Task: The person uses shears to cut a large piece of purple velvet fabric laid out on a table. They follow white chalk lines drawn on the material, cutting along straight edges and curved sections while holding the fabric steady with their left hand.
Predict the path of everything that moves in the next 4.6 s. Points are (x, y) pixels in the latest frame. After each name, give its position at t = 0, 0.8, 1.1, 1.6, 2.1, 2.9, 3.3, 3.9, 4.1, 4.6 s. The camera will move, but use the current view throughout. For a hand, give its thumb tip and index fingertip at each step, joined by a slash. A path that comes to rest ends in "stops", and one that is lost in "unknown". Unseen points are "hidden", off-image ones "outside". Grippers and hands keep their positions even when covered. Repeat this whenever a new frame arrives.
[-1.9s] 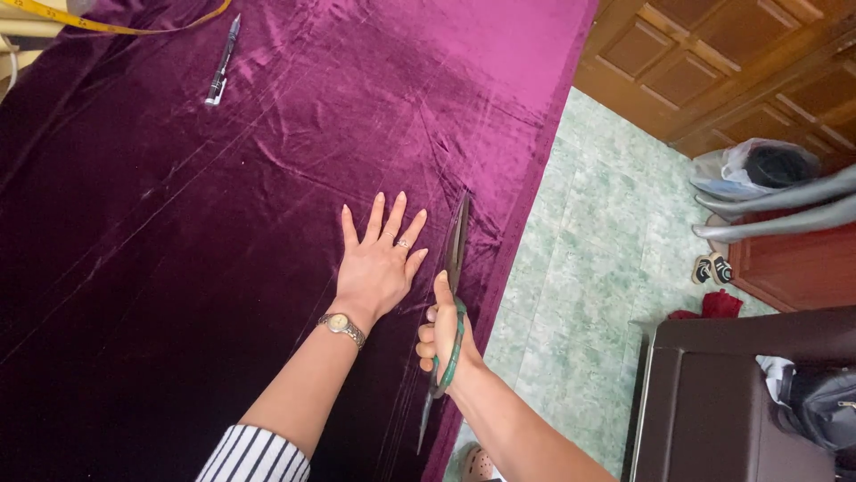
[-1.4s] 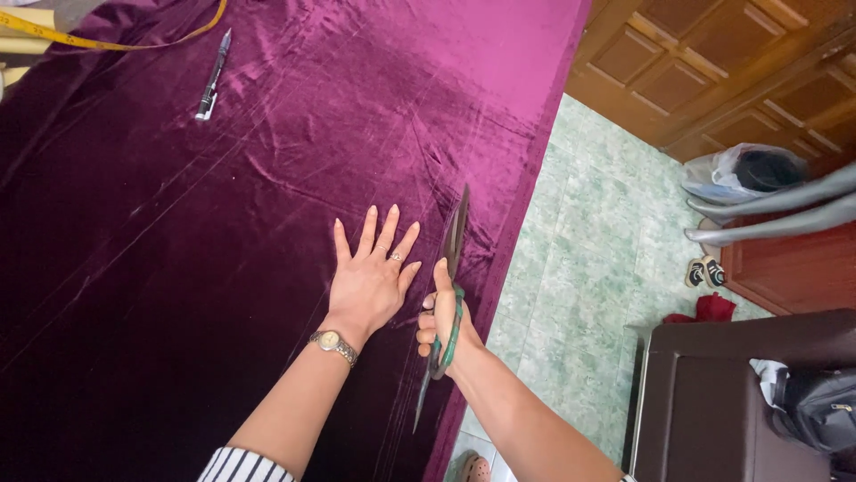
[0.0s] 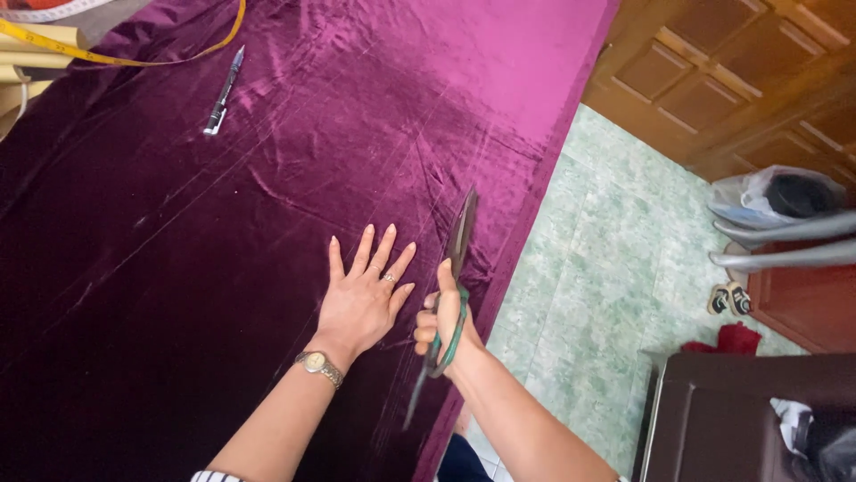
large tailor's shears with green handles: (449, 288) (468, 279) (460, 272) (459, 258) (458, 255) (465, 229) (467, 228) (471, 208) stops
left hand: (412, 286)/(414, 247) (433, 222)/(432, 180) (435, 208)/(435, 170) stops
right hand: (449, 259)/(429, 301) (462, 249)/(442, 290) (452, 245)/(435, 288) (452, 232)/(440, 277) (455, 231)/(439, 276) (462, 201)/(449, 245) (467, 202)/(447, 245) (468, 183)/(457, 223) (472, 182)/(461, 223) (476, 181)/(453, 220)

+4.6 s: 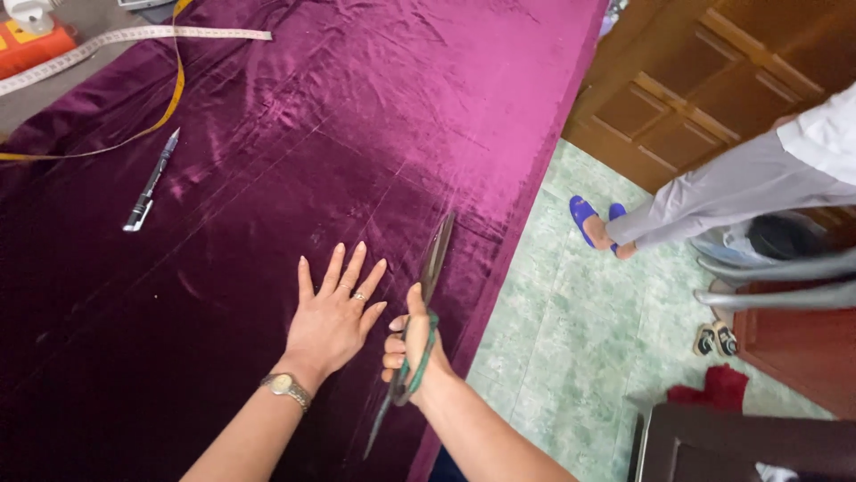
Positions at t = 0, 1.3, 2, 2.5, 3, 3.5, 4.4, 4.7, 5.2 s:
large tailor's shears with green handles: (421, 311) (428, 295) (430, 283) (433, 275) (438, 257) (443, 247) (449, 230) (452, 216) (454, 217)
left hand: (383, 307)/(383, 263) (411, 225)/(410, 187) (412, 225)/(410, 186) (412, 224)/(412, 186) stops
right hand: (422, 281)/(396, 325) (421, 270)/(408, 314) (422, 260)/(419, 307) (430, 250)/(413, 293) (433, 232)/(424, 276) (440, 220)/(423, 264) (447, 205)/(429, 244) (448, 193)/(434, 231) (450, 192)/(437, 230)

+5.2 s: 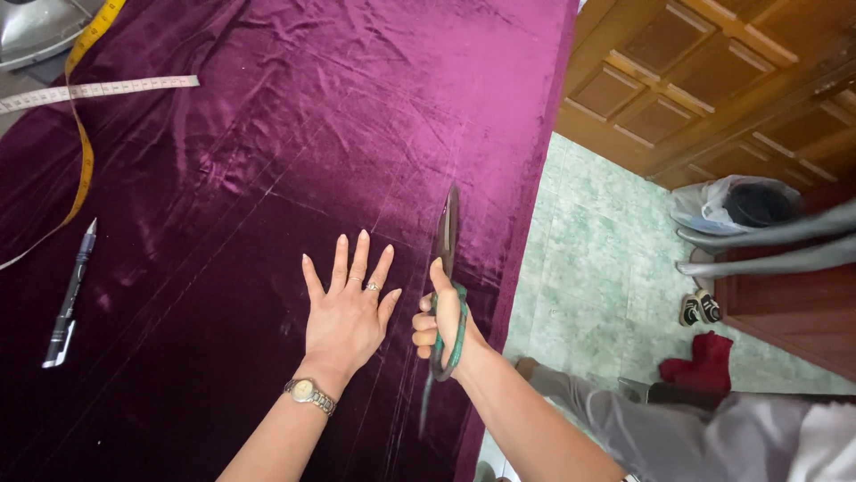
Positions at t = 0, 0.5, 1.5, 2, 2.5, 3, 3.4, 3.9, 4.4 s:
large tailor's shears with green handles: (444, 287) (445, 263) (467, 264) (468, 258) (459, 253) (463, 262) (461, 237) stops
left hand: (398, 291)/(391, 249) (398, 291)/(391, 249) (403, 290)/(401, 240) (412, 220)/(408, 171) (432, 167)/(429, 131) stops
right hand: (436, 258)/(427, 303) (439, 237)/(428, 280) (462, 237)/(447, 280) (463, 234)/(447, 277) (452, 232)/(437, 274) (453, 240)/(446, 285) (452, 214)/(444, 257) stops

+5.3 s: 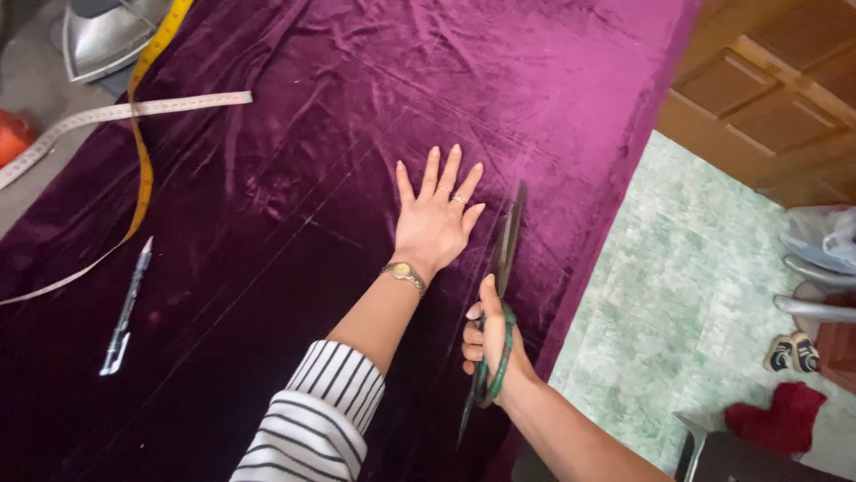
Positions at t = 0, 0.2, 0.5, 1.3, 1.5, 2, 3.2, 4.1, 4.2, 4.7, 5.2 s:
large tailor's shears with green handles: (498, 300) (498, 300) (499, 301) (497, 297) (494, 294) (495, 297) (497, 284) (496, 275) (497, 275) stops
left hand: (481, 206)/(481, 165) (481, 207)/(481, 166) (482, 205)/(481, 166) (481, 205)/(480, 163) (480, 204)/(479, 163) (481, 203)/(480, 162) (480, 203)/(480, 161) (480, 203)/(480, 161) (480, 203)/(479, 161) (487, 198)/(482, 156) (501, 170)/(499, 132)
right hand: (490, 274)/(474, 315) (491, 274)/(473, 316) (490, 275)/(472, 315) (490, 271)/(471, 314) (485, 269)/(470, 314) (485, 269)/(478, 316) (490, 259)/(471, 305) (492, 248)/(476, 294) stops

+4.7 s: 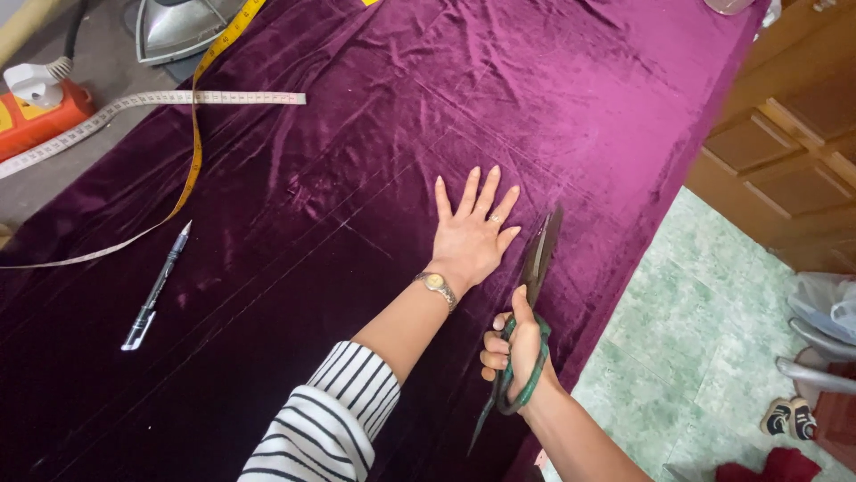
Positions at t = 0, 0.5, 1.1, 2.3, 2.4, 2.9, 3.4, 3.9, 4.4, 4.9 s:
large tailor's shears with green handles: (527, 309) (526, 310) (527, 285) (528, 271) (528, 271) (527, 269) (532, 250) stops
left hand: (519, 228)/(518, 186) (534, 202)/(537, 165) stops
right hand: (525, 281)/(501, 327) (524, 282)/(499, 325) (525, 259)/(502, 300) (526, 247)/(501, 282) (526, 247)/(502, 282) (533, 243)/(505, 283) (537, 224)/(508, 265) (535, 224)/(509, 262) (537, 220)/(506, 253) (536, 220)/(504, 255)

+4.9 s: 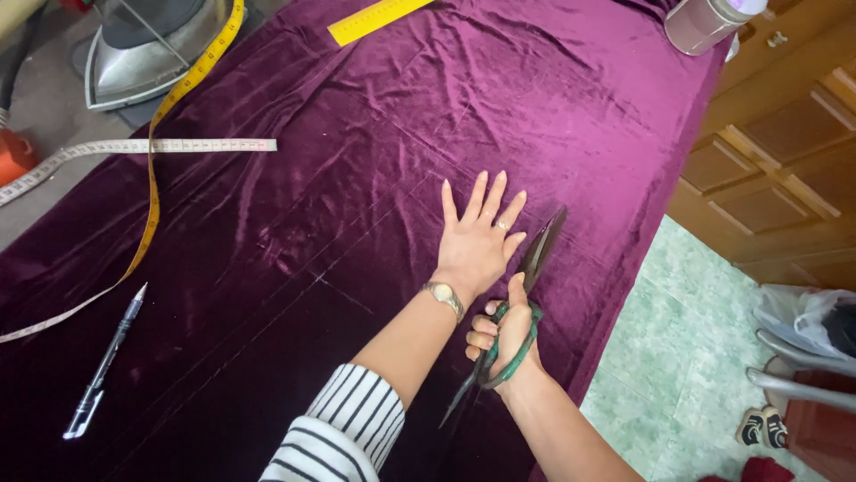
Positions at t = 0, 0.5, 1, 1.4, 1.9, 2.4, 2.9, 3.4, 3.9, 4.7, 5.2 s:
large tailor's shears with green handles: (522, 297) (521, 296) (524, 288) (523, 283) (524, 281) (536, 271) (542, 269) (564, 270) (570, 267) (580, 262) (599, 263)
right hand: (521, 271)/(490, 307) (521, 272)/(491, 306) (524, 265)/(492, 297) (525, 260)/(495, 293) (523, 258)/(498, 292) (537, 247)/(504, 280) (540, 247)/(516, 282) (563, 245)/(537, 286) (571, 244)/(543, 285) (573, 238)/(558, 280) (594, 237)/(570, 281)

